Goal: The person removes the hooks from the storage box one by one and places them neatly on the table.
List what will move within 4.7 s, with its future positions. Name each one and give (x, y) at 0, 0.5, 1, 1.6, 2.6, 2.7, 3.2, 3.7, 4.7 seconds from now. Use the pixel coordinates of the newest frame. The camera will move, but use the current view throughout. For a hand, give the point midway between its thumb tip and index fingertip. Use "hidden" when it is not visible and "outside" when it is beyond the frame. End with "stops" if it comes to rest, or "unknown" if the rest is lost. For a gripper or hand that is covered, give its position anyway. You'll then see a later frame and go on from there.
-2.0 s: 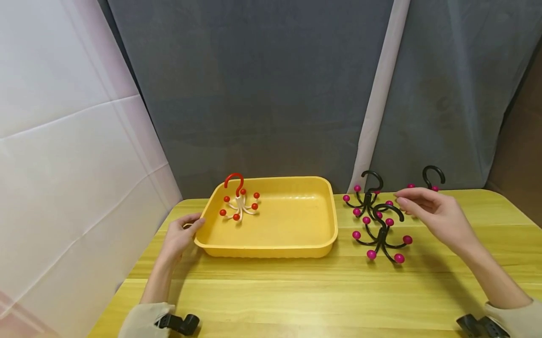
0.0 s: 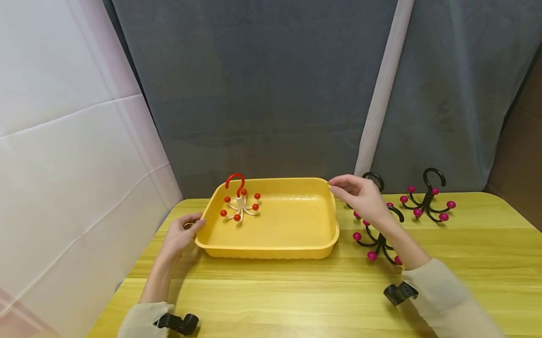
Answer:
right hand: (318, 187) (297, 190) (274, 192) (248, 196) (224, 196) (223, 197) (215, 191) (215, 190) (222, 192)

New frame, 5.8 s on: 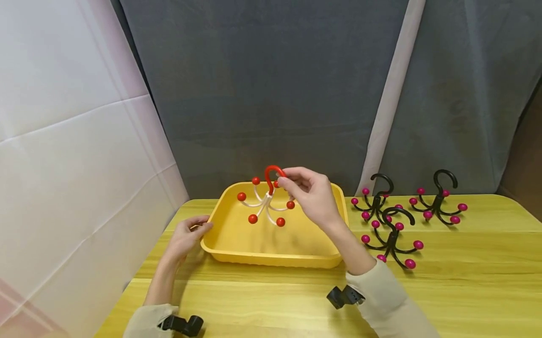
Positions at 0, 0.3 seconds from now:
red and white multi-prong hook: (268, 197) (283, 192)
right hand: (268, 180) (286, 175)

